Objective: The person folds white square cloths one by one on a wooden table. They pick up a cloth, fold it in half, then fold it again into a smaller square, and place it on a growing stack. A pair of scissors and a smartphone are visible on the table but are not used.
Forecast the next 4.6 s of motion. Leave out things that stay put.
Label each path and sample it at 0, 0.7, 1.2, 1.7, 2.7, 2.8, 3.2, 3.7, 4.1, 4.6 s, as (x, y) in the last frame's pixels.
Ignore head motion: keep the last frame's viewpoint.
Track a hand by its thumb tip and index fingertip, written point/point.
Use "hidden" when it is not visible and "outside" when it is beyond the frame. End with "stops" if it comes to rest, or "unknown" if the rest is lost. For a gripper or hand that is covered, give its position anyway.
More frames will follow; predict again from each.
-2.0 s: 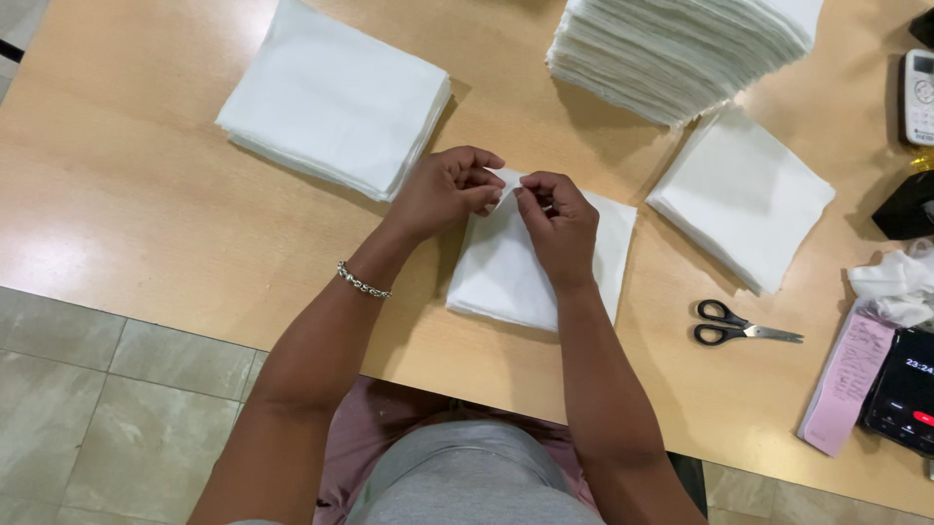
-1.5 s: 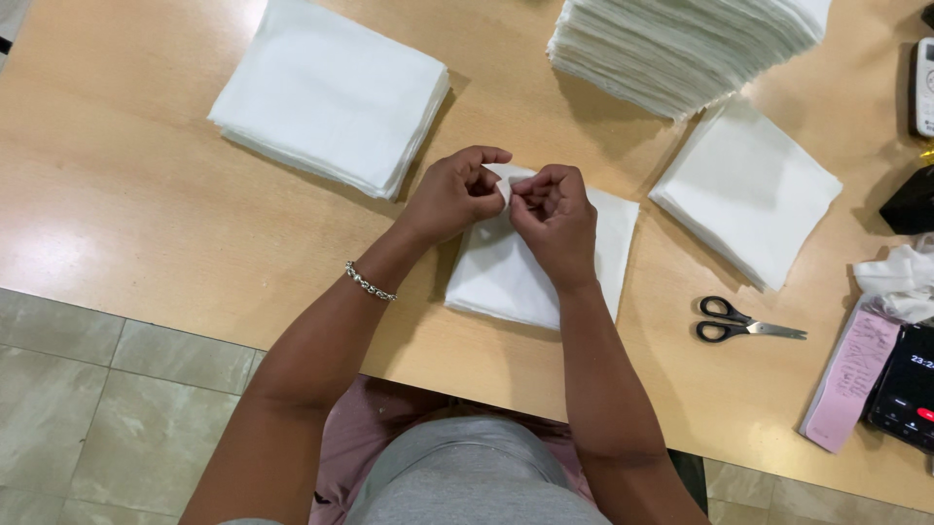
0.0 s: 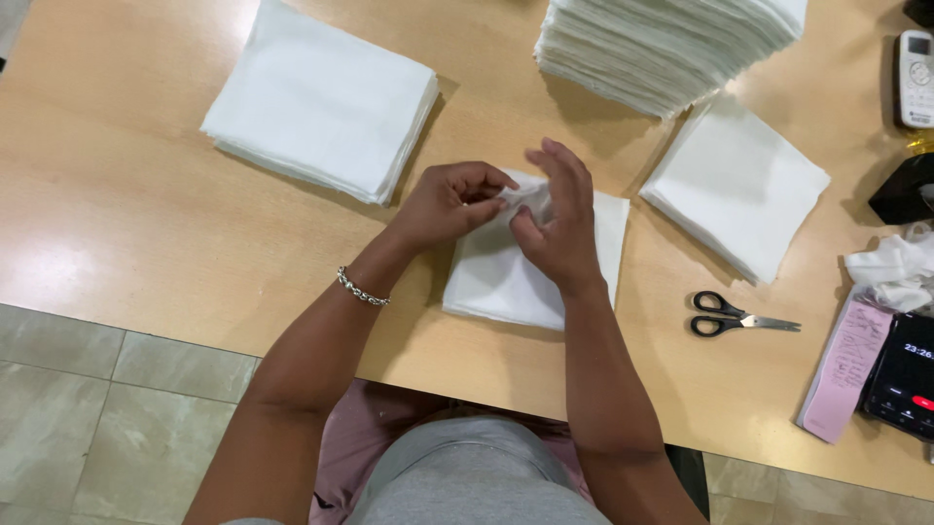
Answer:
white square cloth: (525, 260) (509, 255) (331, 102) (338, 102) (326, 102) stops
white square cloth: hidden (547, 266) (547, 266) (547, 266) (547, 266) (547, 266) (532, 251) (533, 257) stops
left hand: (506, 204)/(512, 183) (415, 221)/(425, 229) (254, 20)/(259, 34) (254, 28)/(259, 41) (301, 97)/(283, 73) (398, 150)/(393, 127) (488, 166)/(491, 160) (489, 176)/(493, 171) (494, 188)/(496, 184) (490, 181)/(493, 179)
right hand: (522, 209)/(530, 159) (581, 257)/(587, 246) (380, 57)/(393, 62) (403, 73)/(397, 81) (496, 181)/(506, 160) (503, 184)/(508, 170) (506, 191)/(513, 187) (515, 185)/(520, 185) (508, 192)/(513, 196) (533, 197)/(544, 201)

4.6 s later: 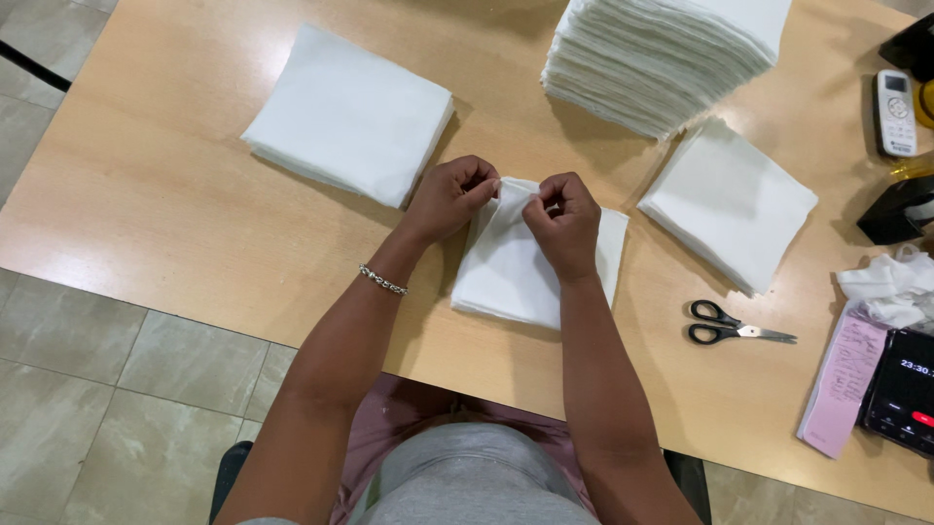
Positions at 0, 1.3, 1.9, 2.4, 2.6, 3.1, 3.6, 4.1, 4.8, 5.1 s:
white square cloth: (534, 258) (532, 261) (538, 269) (512, 245) (471, 222) (347, 111) (355, 102) (350, 109) stops
left hand: (495, 183)/(498, 181) (506, 193)/(503, 193) (538, 233)/(547, 220) (438, 187)/(460, 195) (387, 183)/(396, 200) (291, 49)/(287, 57) (286, 34)/(290, 40) (282, 71)/(262, 65) (473, 173)/(478, 169) (484, 177)/(486, 172)
right hand: (535, 199)/(545, 202) (524, 196)/(519, 203) (557, 221)/(565, 220) (623, 243)/(629, 233) (550, 197)/(550, 191) (410, 99)/(420, 107) (418, 96)/(421, 102) (383, 156)/(426, 118) (498, 186)/(505, 174) (518, 184)/(516, 183)

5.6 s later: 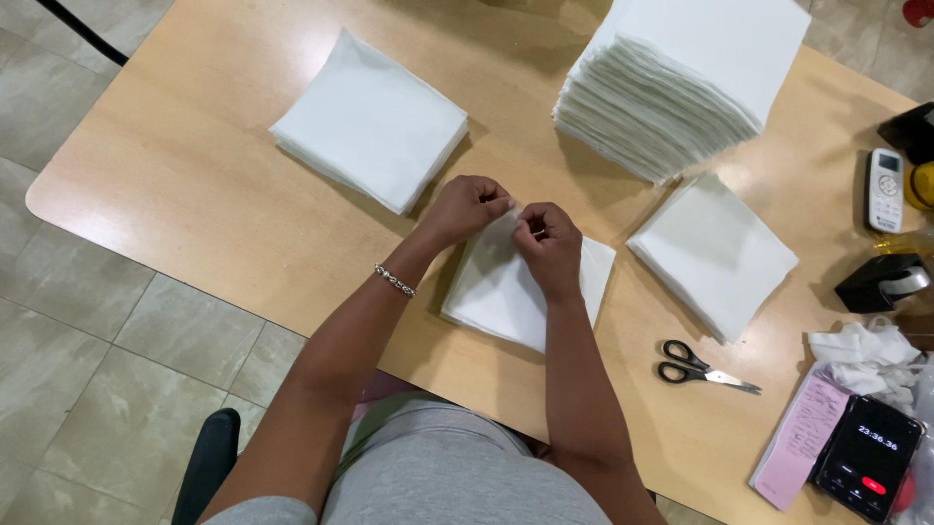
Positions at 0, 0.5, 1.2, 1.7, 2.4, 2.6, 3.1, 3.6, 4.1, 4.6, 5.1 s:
white square cloth: (520, 280) (520, 278) (649, 317) (698, 256) (715, 251) (712, 254) stops
left hand: (509, 200)/(508, 205) (510, 231)/(509, 198) (612, 247)/(640, 230) (707, 192)/(693, 180) (716, 193)/(722, 177) (700, 213)/(701, 181) (664, 238)/(667, 195) (561, 198)/(562, 166) (477, 220)/(481, 212) (485, 223)/(490, 216) (497, 231)/(498, 227)
right hand: (522, 224)/(523, 220) (537, 228)/(536, 204) (705, 344)/(715, 338) (772, 272)/(761, 278) (783, 269)/(779, 271) (781, 274)/(799, 282) (767, 297)/(805, 302) (735, 319)/(780, 317) (497, 230)/(504, 221) (509, 230)/(509, 225) (507, 234)/(511, 233)

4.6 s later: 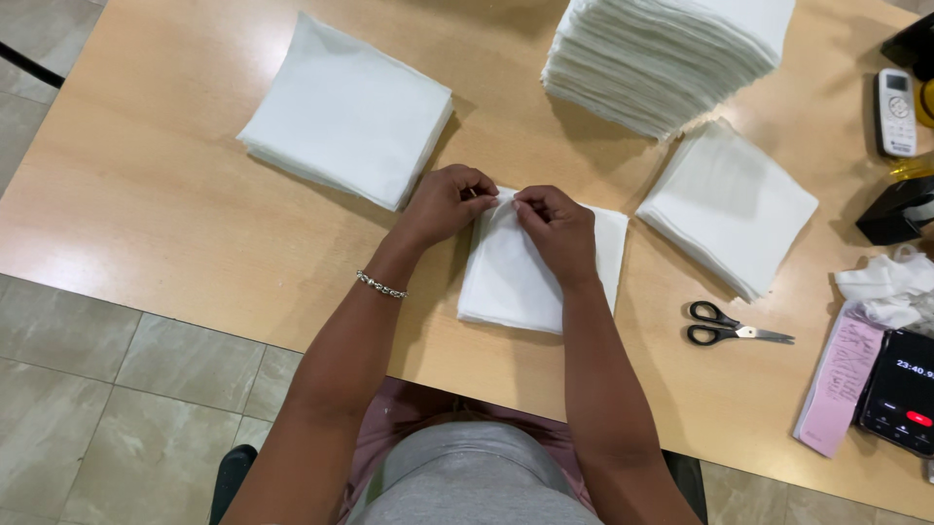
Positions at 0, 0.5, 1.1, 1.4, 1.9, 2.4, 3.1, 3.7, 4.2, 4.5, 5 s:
white square cloth: (536, 264) (536, 265) (536, 266) (536, 266) (539, 266) (539, 269) (678, 296) (707, 213) (718, 209) stops
left hand: (492, 200)/(496, 192) (506, 207)/(506, 203) (505, 214)/(505, 212) (503, 210)/(502, 210) (499, 203)/(502, 202) (518, 226)/(522, 202) (660, 232)/(663, 224) (709, 152)/(686, 152) (717, 147)/(696, 142) (691, 195)/(682, 154) (570, 179)/(575, 148)
right hand: (518, 205)/(518, 199) (518, 209)/(522, 207) (513, 217)/(522, 215) (516, 221)/(526, 220) (535, 216)/(542, 210) (537, 232)/(538, 207) (771, 302)/(775, 298) (786, 216)/(784, 224) (799, 208)/(800, 219) (775, 250)/(817, 246) (759, 239)/(796, 226)

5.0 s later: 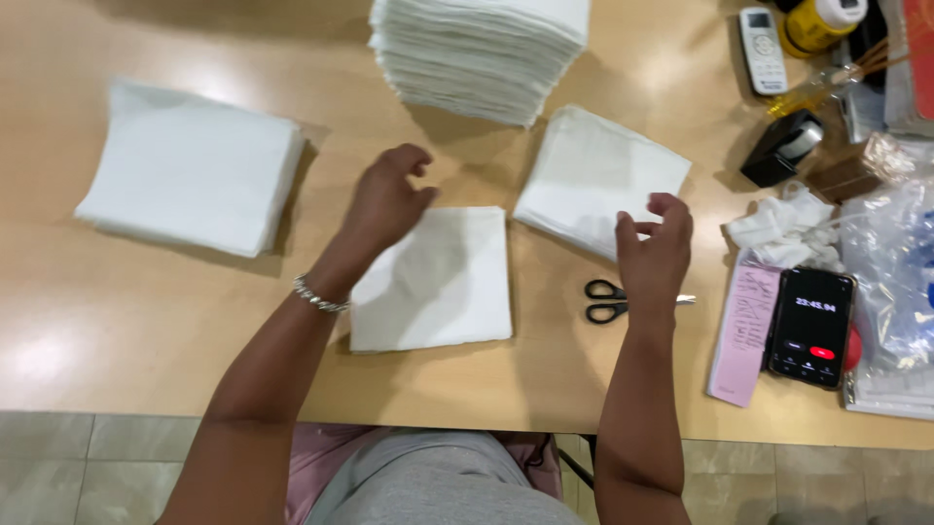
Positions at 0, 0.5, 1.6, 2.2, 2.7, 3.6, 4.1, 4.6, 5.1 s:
white square cloth: (432, 280) (432, 280) (422, 286) (419, 287) (418, 292) (248, 260) (192, 166) (182, 171) (182, 171)
left hand: (430, 192)/(427, 160) (343, 232)/(346, 223) (358, 234)/(359, 232) (361, 245)/(365, 221) (377, 260)/(381, 240) (156, 243)/(154, 247) (126, 115)/(128, 116) (97, 126)/(69, 109) (165, 122)/(167, 93)
right hand: (626, 219)/(658, 199) (364, 237)/(367, 225) (378, 240)/(380, 238) (393, 235)/(382, 218) (386, 243)/(384, 241) (308, 209)/(312, 204) (231, 150)/(265, 142) (207, 201)/(245, 137) (140, 172)/(219, 111)

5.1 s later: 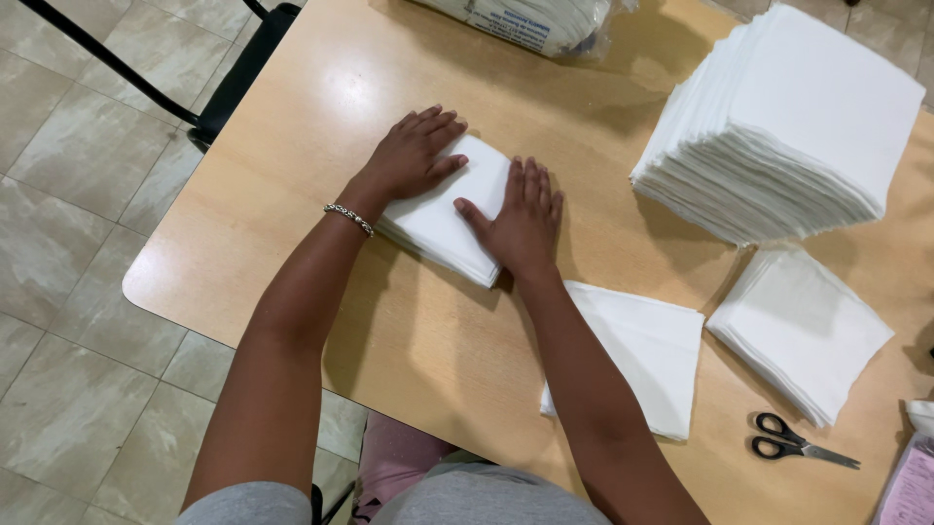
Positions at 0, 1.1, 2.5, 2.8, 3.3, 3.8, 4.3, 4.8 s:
white square cloth: (635, 357) (635, 357) (638, 338) (634, 338) (633, 337) (632, 338) (634, 341) (670, 381)
left hand: (468, 156)/(464, 128) (539, 280)/(540, 267) (596, 273)/(594, 268) (590, 266)/(587, 262) (590, 273)/(592, 260) (590, 272)/(584, 259) (579, 285)/(578, 262) (659, 338)/(669, 330)
right hand: (456, 199)/(516, 162) (594, 308)/(609, 286) (606, 274)/(610, 274) (619, 273)/(623, 273) (619, 271)/(625, 272) (637, 279)/(645, 281) (648, 285)/(655, 287) (684, 337)/(697, 330)

